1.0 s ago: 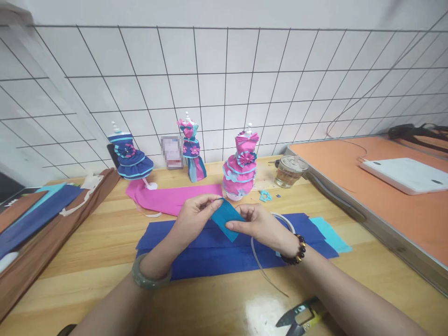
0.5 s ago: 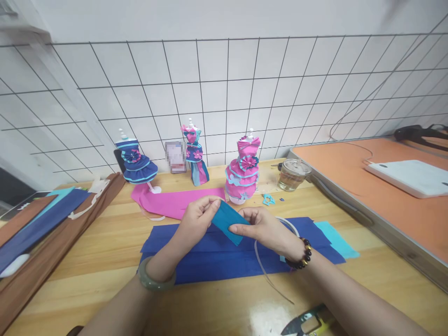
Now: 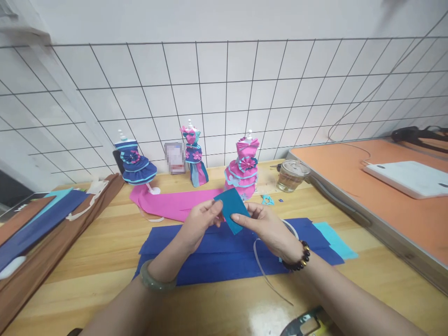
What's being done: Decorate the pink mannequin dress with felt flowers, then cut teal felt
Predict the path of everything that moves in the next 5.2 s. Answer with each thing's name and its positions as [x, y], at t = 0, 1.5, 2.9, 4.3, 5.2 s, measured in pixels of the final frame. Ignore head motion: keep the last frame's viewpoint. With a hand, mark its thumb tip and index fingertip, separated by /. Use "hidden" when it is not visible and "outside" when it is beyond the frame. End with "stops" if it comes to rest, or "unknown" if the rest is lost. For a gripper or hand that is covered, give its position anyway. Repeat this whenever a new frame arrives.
folded teal felt piece: [232, 209] [229, 212] [231, 212] [232, 216] [228, 227]
left hand: [221, 201]/[228, 210] [234, 215]/[234, 221] [235, 216]/[236, 223] [227, 208]/[234, 205] [238, 231]/[239, 209]
right hand: [233, 217]/[229, 217] [234, 215]/[233, 218] [235, 214]/[239, 216] [235, 216]/[239, 214] [232, 218]/[230, 222]

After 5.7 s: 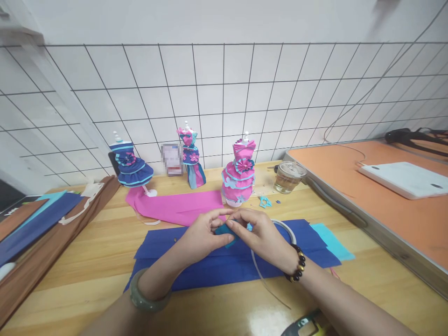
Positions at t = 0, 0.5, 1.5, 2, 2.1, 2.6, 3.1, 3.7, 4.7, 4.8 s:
folded teal felt piece: [225, 233] [227, 230] [226, 222] [227, 224] [228, 224] [228, 223] [227, 226] [224, 219] [234, 231] [234, 231]
left hand: [237, 237]/[239, 212] [239, 240]/[240, 214] [235, 234]/[231, 206] [238, 236]/[236, 215] [237, 236]/[236, 216] [236, 240]/[237, 217] [235, 235]/[236, 232] [233, 226]/[231, 223] [242, 238]/[241, 234] [242, 238]/[240, 233]
right hand: [229, 223]/[223, 226] [228, 224]/[226, 228] [229, 225]/[227, 216] [231, 219]/[233, 222] [232, 218]/[232, 221] [230, 225]/[230, 223] [232, 222]/[229, 218] [312, 278]/[304, 282] outside outside

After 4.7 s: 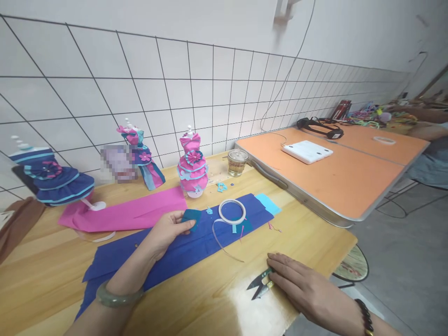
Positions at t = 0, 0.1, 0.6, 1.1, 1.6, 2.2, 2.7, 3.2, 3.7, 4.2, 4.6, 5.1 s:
folded teal felt piece: [192, 218] [192, 218] [193, 220] [195, 221] [194, 218] [199, 219] [197, 220] [198, 221] [200, 221] [204, 223] stops
teal felt piece: [246, 227] [246, 227] [243, 228] [246, 228] [231, 218] [205, 234] [205, 228] [206, 227] [206, 229] [210, 233] stops
left hand: [199, 222]/[199, 219] [199, 222]/[199, 219] [200, 223]/[199, 223] [201, 224]/[199, 224] [200, 221]/[202, 217] [208, 225]/[211, 221] [208, 229]/[208, 219] [205, 232]/[206, 218] [206, 225]/[201, 209] [209, 230]/[205, 211] [210, 228]/[205, 211] [207, 232]/[205, 213]
right hand: [288, 283]/[269, 277] [288, 284]/[268, 278] [249, 230]/[242, 230] [257, 226]/[247, 225] [236, 220]/[235, 219] [208, 225]/[207, 228] [205, 220]/[203, 220] [205, 221]/[206, 216] [206, 221]/[206, 209] [209, 217]/[208, 208] [209, 219]/[207, 209] [209, 222]/[206, 211]

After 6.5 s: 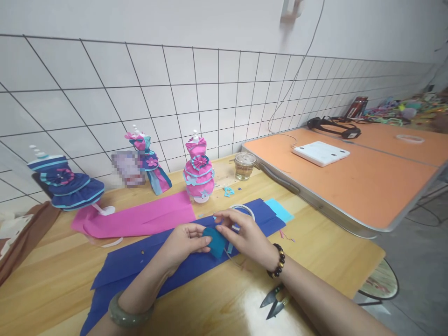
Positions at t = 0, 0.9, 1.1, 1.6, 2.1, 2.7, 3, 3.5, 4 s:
folded teal felt piece: [215, 242] [204, 227] [206, 224] [230, 250] [233, 230] [215, 234] [216, 235] stops
black and yellow thread snips: [277, 299] [268, 294] [277, 261] [255, 256] [262, 236] [247, 233] stops
left hand: [216, 240]/[214, 237] [204, 225]/[198, 225] [204, 225]/[199, 223] [209, 266]/[235, 263] [209, 238]/[217, 219] [219, 236]/[225, 231] [220, 236]/[222, 234] [220, 235]/[218, 234] [219, 234]/[217, 234]
right hand: [219, 228]/[212, 218] [293, 306]/[268, 290] [284, 268]/[269, 257] [247, 227]/[244, 246] [238, 231]/[252, 240] [221, 239]/[226, 238] [222, 235]/[230, 241] [221, 238]/[230, 247] [222, 237]/[231, 241]

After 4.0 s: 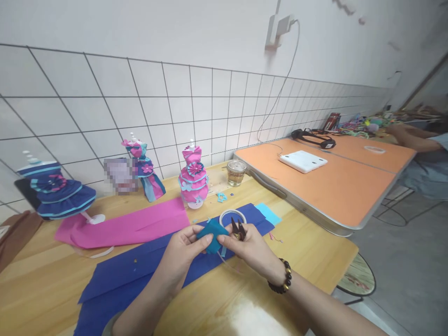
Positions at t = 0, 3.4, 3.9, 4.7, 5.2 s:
folded teal felt piece: [214, 235] [203, 235] [192, 227] [180, 219] [170, 213]
black and yellow thread snips: [239, 232] [232, 227] [225, 219] [208, 205] [212, 200]
left hand: [213, 234]/[211, 235] [212, 235]/[209, 233] [199, 226]/[203, 221] [184, 220]/[192, 214] [174, 212]/[178, 210]
right hand: [216, 237]/[224, 242] [206, 240]/[207, 230] [199, 226]/[203, 224] [185, 213]/[189, 215] [193, 203]/[195, 214]

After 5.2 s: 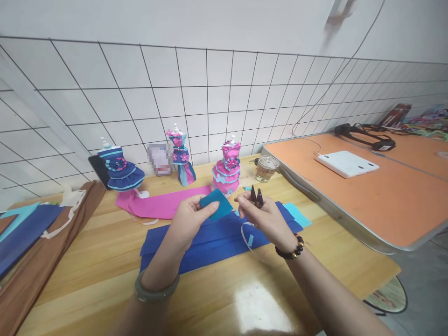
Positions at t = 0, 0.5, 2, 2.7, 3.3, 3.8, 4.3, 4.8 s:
black and yellow thread snips: [257, 200] [238, 224] [230, 212] stops
left hand: [221, 204]/[222, 202] [215, 197]/[214, 193] [218, 200]/[217, 201] stops
right hand: [238, 199]/[236, 208] [237, 210]/[229, 222] [231, 206]/[225, 223] [231, 203]/[234, 229] [231, 202]/[234, 228] [231, 203]/[234, 227] [230, 201]/[234, 225] [235, 200]/[234, 226]

